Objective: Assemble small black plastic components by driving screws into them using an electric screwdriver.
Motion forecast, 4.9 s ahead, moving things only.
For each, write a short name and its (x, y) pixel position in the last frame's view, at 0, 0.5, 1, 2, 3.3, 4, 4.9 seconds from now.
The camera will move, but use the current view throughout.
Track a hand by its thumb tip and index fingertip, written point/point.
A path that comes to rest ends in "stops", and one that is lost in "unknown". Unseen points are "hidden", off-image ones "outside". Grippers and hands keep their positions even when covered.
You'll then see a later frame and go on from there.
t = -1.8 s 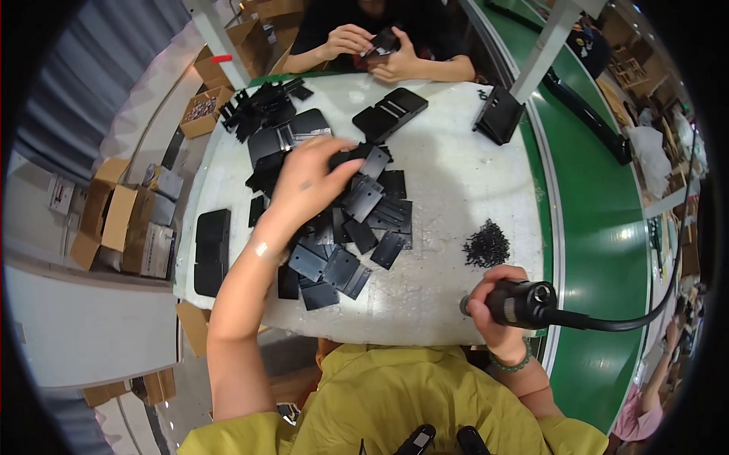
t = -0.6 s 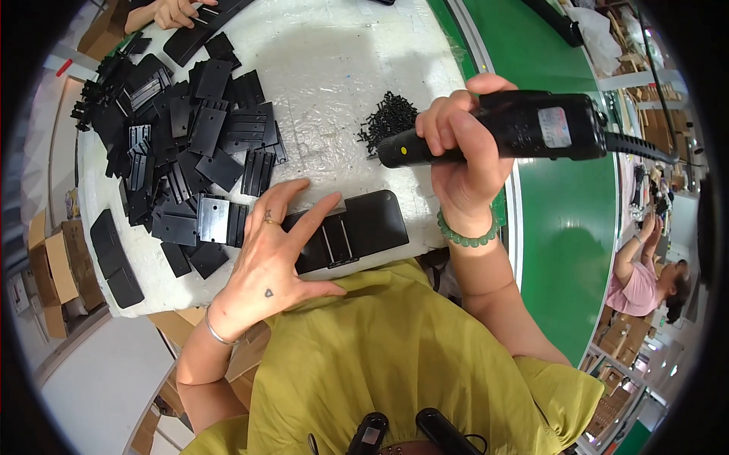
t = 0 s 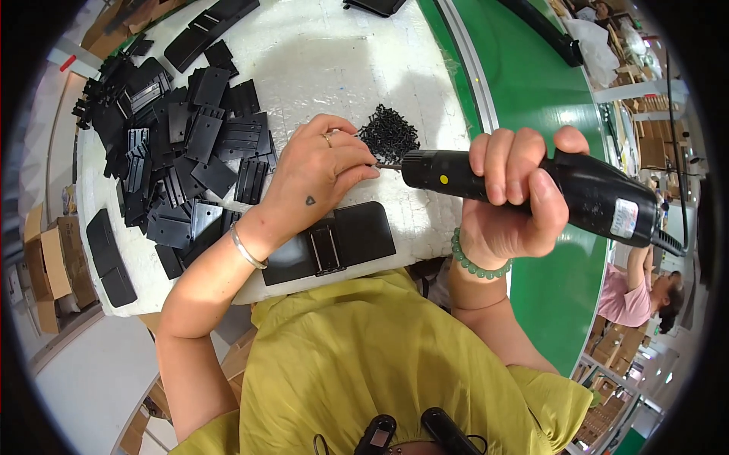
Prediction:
black electric screwdriver: (533, 185) (521, 248) (521, 233) (504, 254) (364, 311) (331, 308) (446, 214)
small black cover plate: (251, 181) (251, 181) (252, 178) (322, 254) (318, 257) (324, 257) (320, 250)
tiny black screw: (374, 166) (370, 194) (352, 196) (374, 229) hidden hidden hidden
left hand: (371, 171)/(371, 161) (381, 199)/(379, 185) (255, 190)/(249, 150) (320, 245)/(333, 222) (336, 244)/(327, 219) (334, 239)/(326, 223) (329, 249)/(323, 221)
right hand: (541, 180)/(568, 124) (550, 289)/(599, 237) (550, 252)/(586, 189) (546, 270)/(577, 228) (339, 322)/(347, 292) (322, 309)/(326, 277) (437, 201)/(466, 130)

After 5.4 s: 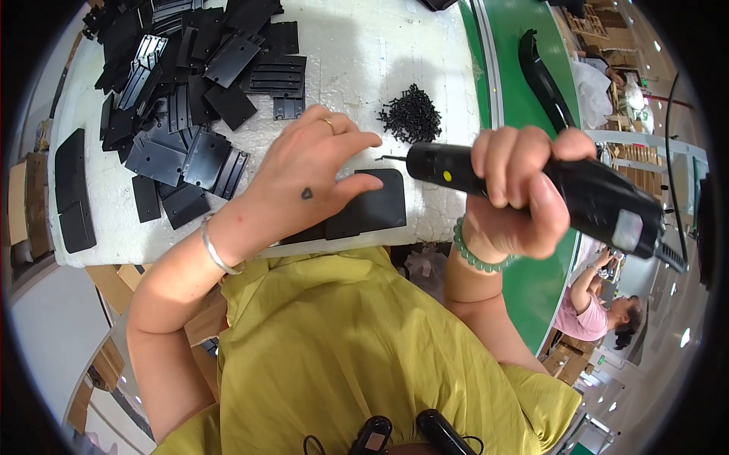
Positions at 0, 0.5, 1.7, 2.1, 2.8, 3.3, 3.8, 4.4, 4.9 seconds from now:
black electric screwdriver: (541, 185) (557, 246) (522, 284) (470, 310) (446, 314) (432, 309) (422, 313) (432, 166) (509, 203)
long black plastic base: (344, 210) (344, 210) (344, 210) (344, 210) (344, 210) (344, 210) (344, 210) (359, 139) (429, 178)
small black cover plate: (343, 222) (343, 222) hidden (342, 207) (346, 206) (345, 207) (348, 208) (334, 173) (408, 212)
tiny black screw: (378, 158) (396, 178) (373, 201) (338, 248) hidden hidden hidden hidden hidden
left hand: (368, 181)/(370, 147) (374, 189)/(379, 170) (352, 197)/(383, 164) (345, 211)/(339, 165) (350, 210)/(339, 175) (351, 211)/(337, 178) (352, 212)/(339, 179) (341, 180)/(323, 123) (179, 221)/(213, 180)
right hand: (544, 185)/(573, 136) (578, 297)/(628, 246) (514, 352)/(588, 318) (439, 353)/(490, 323) (401, 357)/(450, 325) (399, 353)/(450, 319) (386, 365)/(439, 326) (373, 211)/(410, 125) (441, 253)/(460, 148)

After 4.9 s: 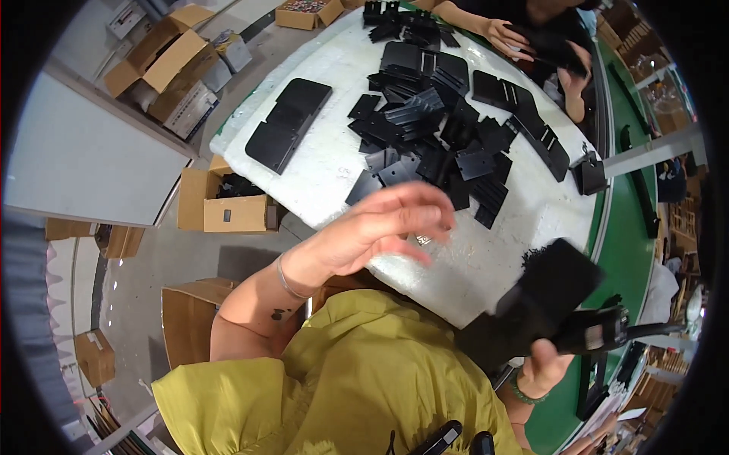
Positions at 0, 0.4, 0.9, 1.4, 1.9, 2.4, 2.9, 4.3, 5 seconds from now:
black electric screwdriver: (575, 333) (551, 298) (550, 302) (547, 281) (569, 299) (579, 351) (593, 344) (592, 375) (595, 360)
long black plastic base: (532, 307) (293, 108) (290, 114) (144, 277) hidden hidden hidden hidden hidden
small black cover plate: (525, 315) (293, 116) (290, 108) (142, 277) hidden hidden hidden hidden hidden
black plastic base with cover plate: (287, 124) (287, 124) (283, 119) (144, 287) hidden hidden hidden hidden hidden
long black plastic base: (541, 140) (541, 140) (541, 140) (541, 140) (541, 140) (537, 145) (552, 213) (487, 287) (487, 287)
small black cover plate: hidden hidden hidden hidden hidden hidden hidden (504, 179) (491, 170)
tiny black screw: hidden hidden hidden hidden hidden hidden hidden (544, 307) (551, 287)
left hand: (443, 235)/(461, 229) (290, 148)/(296, 136) (280, 129)/(281, 133) (153, 287)/(153, 287) (203, 177)/(211, 168) (516, 142)/(550, 136) (520, 201)/(566, 190) (516, 308)/(524, 306) (476, 177)/(500, 156)
right hand: (530, 347)/(563, 295) (544, 292)/(549, 254) (546, 296)/(550, 261) (556, 267)/(558, 238) (547, 300)/(559, 268) (559, 343)/(575, 319) (593, 338)/(613, 322) (591, 407)/(622, 394) (599, 382)/(628, 364)

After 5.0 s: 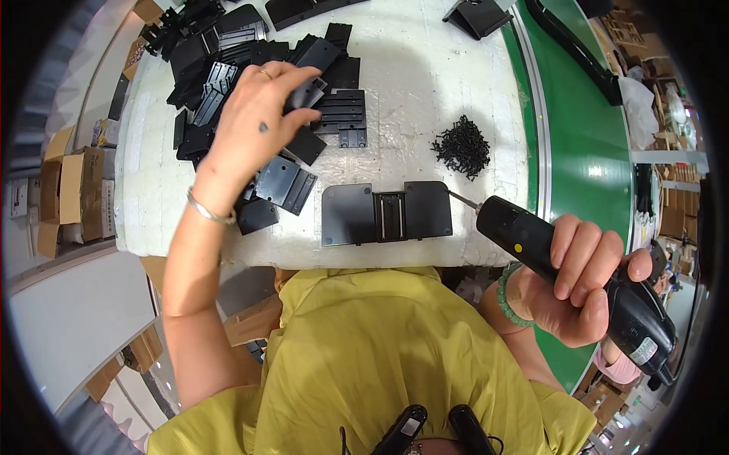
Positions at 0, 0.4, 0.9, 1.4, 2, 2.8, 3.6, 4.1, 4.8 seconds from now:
black electric screwdriver: (575, 273) (572, 264) (566, 261) (565, 261) (518, 252) (456, 253) (446, 249) (460, 247) (535, 142)
small black cover plate: (305, 96) (311, 96) (388, 215) (390, 216) (388, 219) (393, 227) (396, 222) (391, 224) (388, 217)
tiny black screw: (449, 192) (452, 198) (451, 206) (453, 207) hidden hidden hidden hidden hidden
left hand: (310, 109)/(318, 69) (311, 109)/(309, 81) (382, 214)/(390, 191) (382, 218)/(391, 193) (398, 218)/(378, 186) (399, 217)/(392, 197) (394, 218)/(396, 194) (399, 221)/(390, 201) (399, 199)/(396, 171)
right hand: (592, 310)/(637, 268) (595, 297)/(634, 255) (594, 291)/(629, 252) (593, 290)/(628, 249) (522, 278)/(566, 205) (406, 261)/(456, 225) (425, 266)/(463, 234) (432, 274)/(474, 239) (516, 120)/(535, 98)

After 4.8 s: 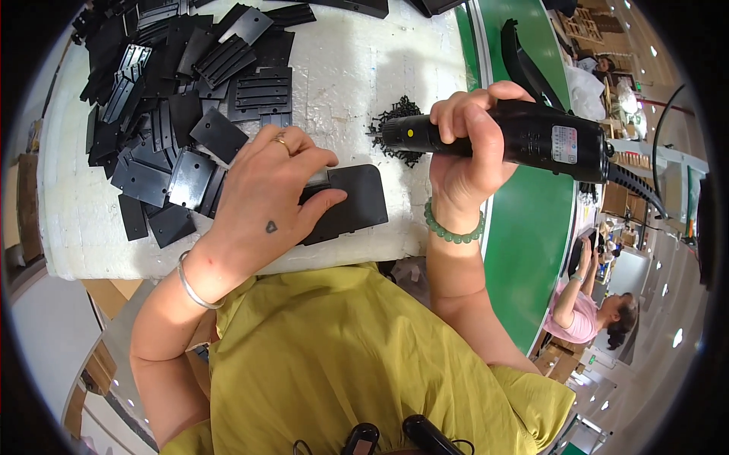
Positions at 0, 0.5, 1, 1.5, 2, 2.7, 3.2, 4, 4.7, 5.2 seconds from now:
black electric screwdriver: (499, 134) (552, 186) (564, 232) (557, 276) (469, 317) (412, 346) (455, 339) (467, 213) (449, 185) (535, 197)
long black plastic base: (325, 208) (325, 208) (325, 208) (325, 208) (325, 208) (325, 208) (319, 209) (314, 178) (337, 169) (440, 186)
small black cover plate: (319, 209) (319, 209) (319, 209) (318, 210) (317, 210) (321, 208) (326, 204) (308, 183) (335, 185) (442, 204)
tiny black screw: hidden (382, 134) (406, 158) (396, 205) hidden hidden hidden hidden hidden hidden
left hand: (331, 194)/(328, 162) (363, 137)/(364, 131) (383, 161)/(385, 150) (378, 200)/(388, 189) (315, 204)/(308, 154) (327, 209)/(308, 176) (331, 209)/(313, 176) (291, 178)/(296, 151) (246, 113)/(339, 123) (160, 258)/(222, 205)
right hand: (479, 108)/(502, 85) (566, 179)/(594, 137) (598, 256)/(642, 219) (587, 329)/(636, 287) (443, 346)/(505, 305) (357, 366)/(412, 336) (449, 370)/(507, 326) (442, 219)/(450, 178) (391, 243)/(373, 171) (454, 269)/(408, 181)

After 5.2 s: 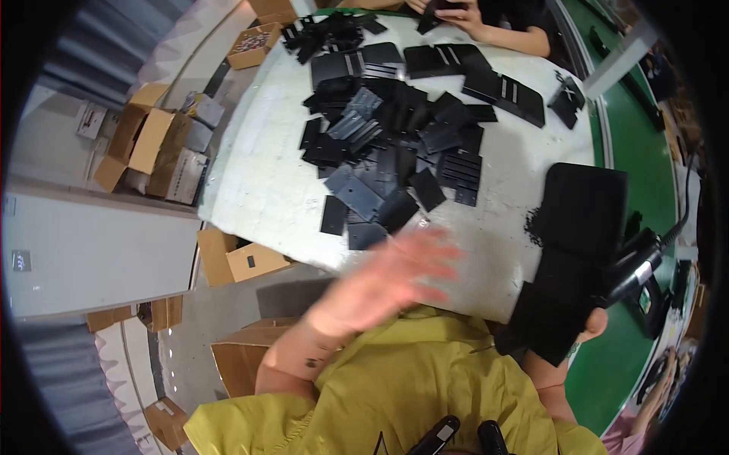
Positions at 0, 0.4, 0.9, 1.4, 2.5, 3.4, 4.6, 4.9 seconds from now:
black electric screwdriver: (621, 276) (578, 276) (601, 311) (626, 280) (637, 263) (623, 282) (616, 295) (614, 299)
long black plastic base: (566, 267) (263, 181) (261, 164) stops
small black cover plate: (564, 282) (260, 181) (260, 164) stops
long black plastic base: (505, 94) (505, 94) (506, 96) (512, 206) (495, 272) stops
tiny black screw: hidden hidden hidden hidden (559, 225) (548, 233) (547, 257) (546, 262)
left hand: (397, 245)/(438, 234) (233, 191)/(229, 182) (495, 104)/(512, 75) (487, 218)/(528, 174) (538, 230)/(544, 223) (494, 200)/(508, 172) (479, 274)/(491, 258) (476, 275)/(487, 258)
right hand: (564, 322)/(549, 257) (538, 290)/(545, 247) (566, 312)/(581, 277) (625, 273)/(640, 248) (644, 263)/(663, 239) (627, 292)/(653, 264) unknown

